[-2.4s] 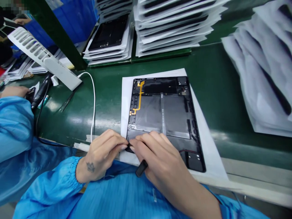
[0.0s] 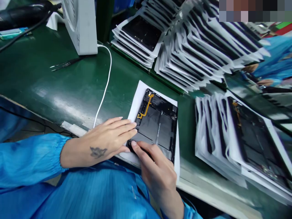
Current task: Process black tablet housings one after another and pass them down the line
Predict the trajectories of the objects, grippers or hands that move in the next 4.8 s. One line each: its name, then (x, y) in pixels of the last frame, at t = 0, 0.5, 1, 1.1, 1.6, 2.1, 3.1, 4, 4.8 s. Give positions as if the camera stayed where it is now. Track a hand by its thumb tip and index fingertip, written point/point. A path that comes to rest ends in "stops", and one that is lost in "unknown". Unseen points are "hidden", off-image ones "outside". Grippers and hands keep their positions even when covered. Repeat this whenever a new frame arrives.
black plastic pry tool: (148, 155) hidden hidden hidden (193, 206) (156, 194) (166, 173) (176, 207) (136, 179)
left hand: (130, 147)/(137, 132) (130, 148)/(137, 132) (134, 151)/(137, 137) (136, 154)/(139, 140) (118, 149)/(131, 146) (125, 151)/(136, 147) (132, 157)/(137, 152) (142, 159)/(139, 155) (134, 140)/(120, 142)
right hand: (142, 152)/(131, 143) (137, 155)/(131, 152) (156, 153)/(144, 144) (169, 158)/(171, 145) (175, 193)/(163, 176) (147, 172)/(145, 165) (147, 158)/(143, 159) (158, 177)/(152, 171) (142, 161)/(135, 167)

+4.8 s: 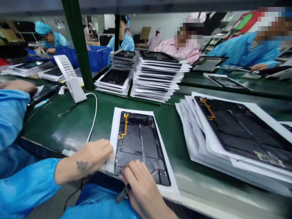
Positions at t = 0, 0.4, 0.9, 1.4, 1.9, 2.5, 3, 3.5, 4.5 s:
black tablet housing on white foam sheet: (139, 143) (135, 138) (115, 69) (117, 78) stops
black tablet housing on white foam sheet: (242, 131) (242, 131) (242, 131) (242, 131) (239, 128) (243, 124) (204, 130) (150, 149) (150, 147)
black plastic pry tool: (124, 193) (112, 177) (158, 178) (216, 179) outside (291, 182) hidden outside (181, 211)
left hand: (111, 151)/(105, 157) (127, 121)/(124, 122) (111, 54)/(107, 54) (119, 62)/(114, 57) (151, 98)/(163, 90) (193, 131)/(198, 134) (220, 132)/(206, 123) (127, 145)/(130, 132) (128, 176)/(133, 180)
right hand: (126, 172)/(124, 181) (118, 161)/(112, 165) unknown

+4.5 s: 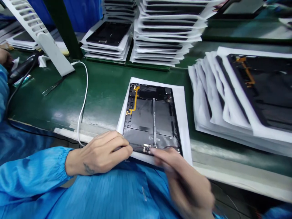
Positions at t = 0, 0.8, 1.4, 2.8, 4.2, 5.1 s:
black plastic pry tool: (180, 179) (136, 163) (131, 169) hidden hidden hidden
left hand: (124, 150)/(130, 152) (125, 141)/(129, 142) (117, 142)/(123, 139) (122, 144)/(130, 125) (124, 145)/(128, 127) (113, 142)/(121, 129)
right hand: (162, 160)/(147, 151) (138, 144)/(129, 146) (137, 150)/(125, 141) (145, 143)/(131, 136) (126, 149)/(126, 149) (150, 146)/(144, 130)

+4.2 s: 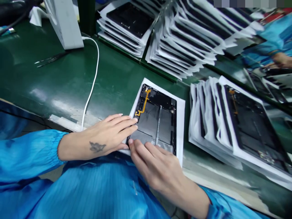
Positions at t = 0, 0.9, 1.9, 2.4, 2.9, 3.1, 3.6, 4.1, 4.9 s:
black plastic pry tool: hidden hidden (174, 205) (164, 161) (165, 163) (182, 179) (170, 196) (192, 201) (138, 165)
left hand: (131, 146)/(137, 128) (121, 141)/(130, 129) (123, 145)/(133, 141) (132, 148)/(135, 143) (120, 148)/(132, 141) (125, 149)/(134, 142) (138, 150)/(141, 146) (129, 154)/(131, 149) (145, 101)/(139, 113)
right hand: (137, 152)/(131, 150) (162, 153)/(166, 139) (153, 167)/(151, 160) (144, 148)/(139, 149) (147, 152)/(140, 149) (158, 159)/(152, 156) (154, 166)/(145, 161) (164, 173)/(154, 164) (148, 148)/(137, 141)

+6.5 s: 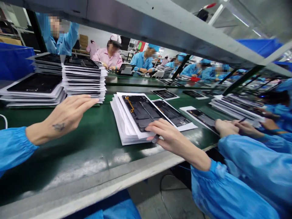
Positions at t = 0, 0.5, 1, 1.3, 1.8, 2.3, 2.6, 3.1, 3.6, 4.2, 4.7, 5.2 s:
black tablet housing on white foam sheet: (144, 112) (140, 103) (99, 143) (94, 149) stops
black plastic pry tool: (155, 139) (157, 123) (137, 188) outside (96, 202) (77, 217) (80, 208) outside outside (77, 203) (82, 187) hidden
left hand: (82, 109)/(98, 102) (139, 102)/(135, 112) (79, 151)/(80, 143) (62, 166)/(69, 147) (60, 184)/(66, 187) (66, 189)/(68, 181) (60, 193)/(64, 189) (53, 195)/(61, 193) (45, 207)/(59, 189) (51, 205)/(61, 191) (65, 202)/(71, 170) (66, 201)/(71, 172)
right hand: (151, 131)/(145, 133) (146, 116)/(144, 121) (141, 199)/(117, 177) (82, 202)/(68, 203) (88, 194)/(76, 191) (76, 188)/(67, 200) (71, 188)/(68, 201) (80, 195)/(65, 194) (71, 198)/(64, 192) (79, 187)/(70, 178) (81, 185)/(60, 188) (67, 201)/(66, 197)

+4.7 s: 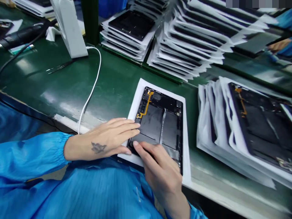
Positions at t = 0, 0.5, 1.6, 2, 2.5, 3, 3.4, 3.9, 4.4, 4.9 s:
black plastic pry tool: (152, 156) hidden hidden (149, 192) (178, 177) (161, 163) (186, 180) (168, 210) (180, 210) (147, 181)
left hand: (131, 152)/(141, 133) (133, 154)/(139, 134) (121, 143)/(131, 141) (120, 147)/(130, 144) (127, 150)/(139, 145) (127, 152)/(135, 148) (125, 151)/(136, 149) (139, 154)/(140, 151) (137, 152)/(145, 150) (129, 160)/(124, 160)
right hand: (145, 151)/(132, 141) (138, 157)/(131, 149) unknown

